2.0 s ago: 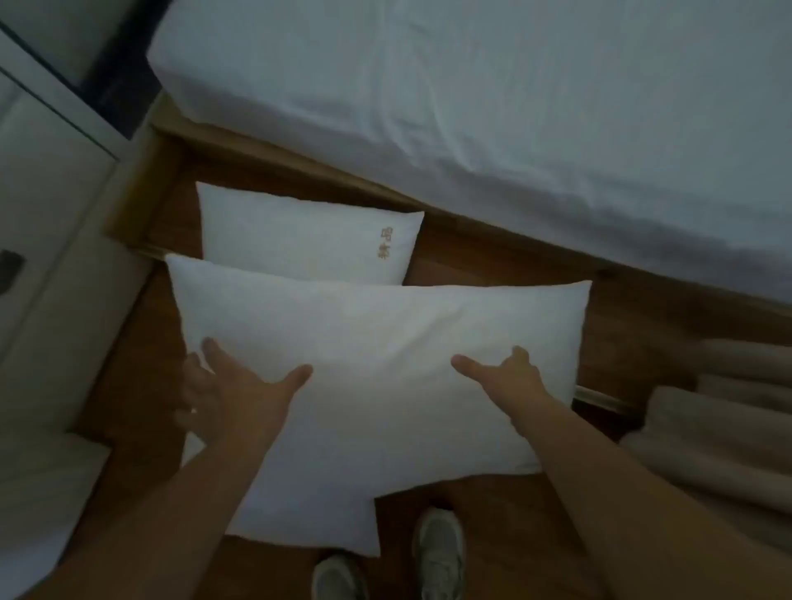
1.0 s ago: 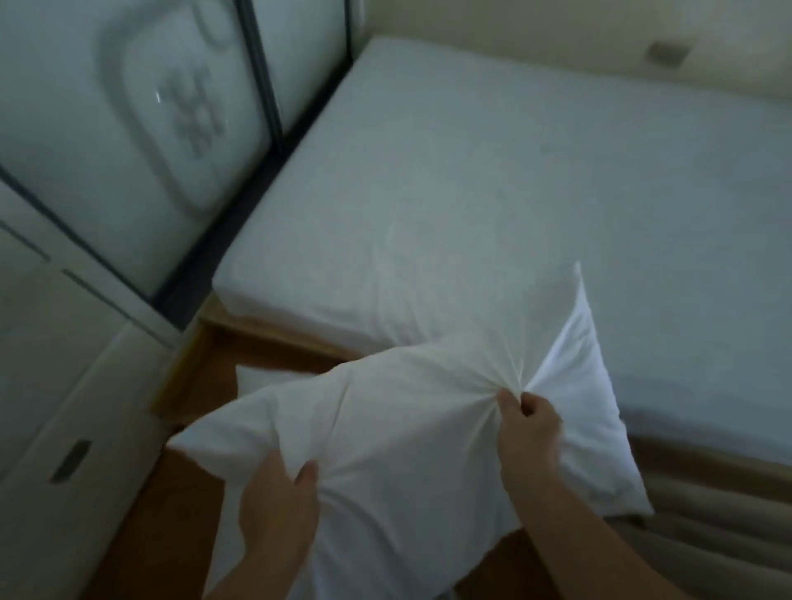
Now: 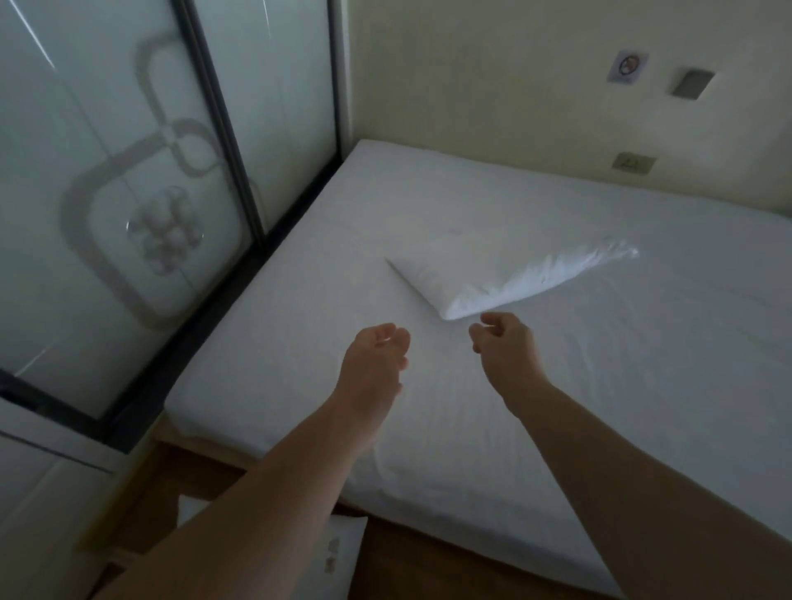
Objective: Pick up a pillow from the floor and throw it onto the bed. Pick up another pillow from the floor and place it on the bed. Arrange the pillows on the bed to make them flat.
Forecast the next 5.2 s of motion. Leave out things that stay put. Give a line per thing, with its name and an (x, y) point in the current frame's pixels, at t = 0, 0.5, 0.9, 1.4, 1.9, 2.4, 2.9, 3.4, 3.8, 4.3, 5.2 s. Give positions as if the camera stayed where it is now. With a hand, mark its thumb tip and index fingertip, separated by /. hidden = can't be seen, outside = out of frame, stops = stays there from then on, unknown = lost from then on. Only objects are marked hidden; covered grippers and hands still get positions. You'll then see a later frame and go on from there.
white pillow with gold lettering: (316, 569) (316, 569) (316, 569) outside outside (244, 314) (291, 256) (315, 271) (321, 255) (338, 220) (380, 181)
left hand: (403, 331)/(396, 326) (279, 463)/(283, 457) outside outside outside (240, 349)/(231, 351) (296, 294)/(282, 285) (328, 295)/(295, 276) (326, 291)/(304, 286) (321, 232)/(309, 243) (395, 210)/(377, 203)
right hand: (474, 325)/(483, 317) (364, 431)/(374, 419) outside/(246, 592) outside outside (298, 262)/(293, 254) (333, 251)/(345, 238) (340, 251)/(356, 231) (341, 254)/(359, 236) (343, 229)/(365, 224) (387, 203)/(403, 193)

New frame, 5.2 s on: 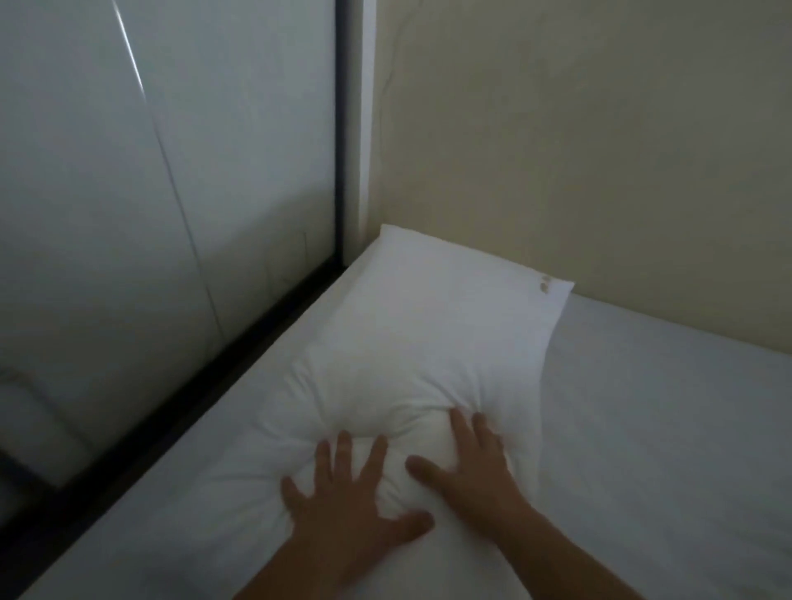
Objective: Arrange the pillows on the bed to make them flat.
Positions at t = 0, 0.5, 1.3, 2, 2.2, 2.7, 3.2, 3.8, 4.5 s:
white pillow with gold lettering: (396, 414) (376, 401) (402, 391) (408, 393) (414, 388) (394, 401) (408, 392) (420, 418) (420, 418)
left hand: (435, 517)/(382, 435) (387, 458)/(341, 385) (374, 400)/(351, 403) (423, 462)/(362, 390) (428, 482)/(398, 422) (429, 471)/(397, 471) (422, 469)/(378, 434) (257, 497)/(239, 444) outside
right hand: (410, 457)/(458, 406) (383, 413)/(473, 370) (421, 388)/(465, 374) (423, 456)/(460, 406) (434, 469)/(469, 418) (414, 359)/(424, 327) (427, 423)/(454, 383) (411, 504)/(440, 444) outside

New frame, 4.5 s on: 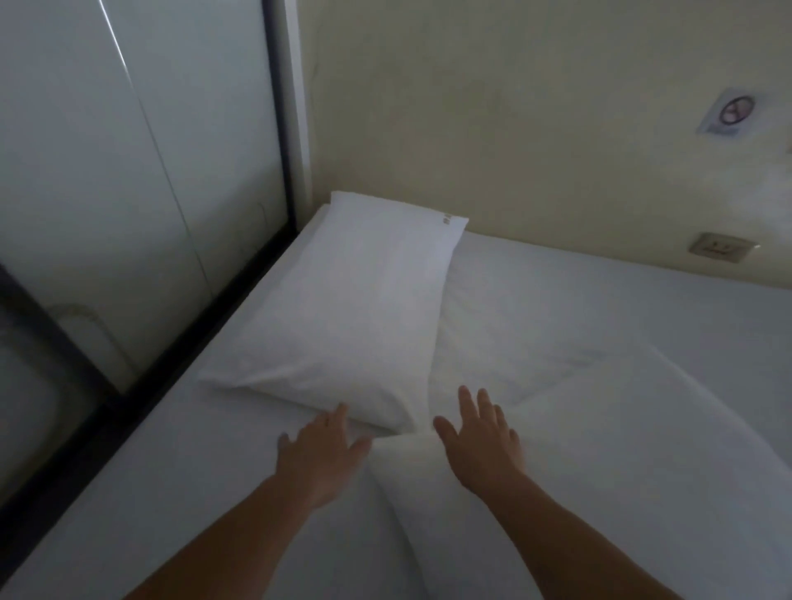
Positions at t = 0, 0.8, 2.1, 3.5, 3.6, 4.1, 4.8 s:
white pillow with gold lettering: (613, 489) (619, 570) outside outside outside outside outside
left hand: (366, 434)/(339, 401) outside/(495, 577) unknown
right hand: (439, 415)/(465, 384) (699, 571)/(756, 593) outside (269, 568)/(323, 548) (271, 545)/(302, 513) outside/(97, 579) outside

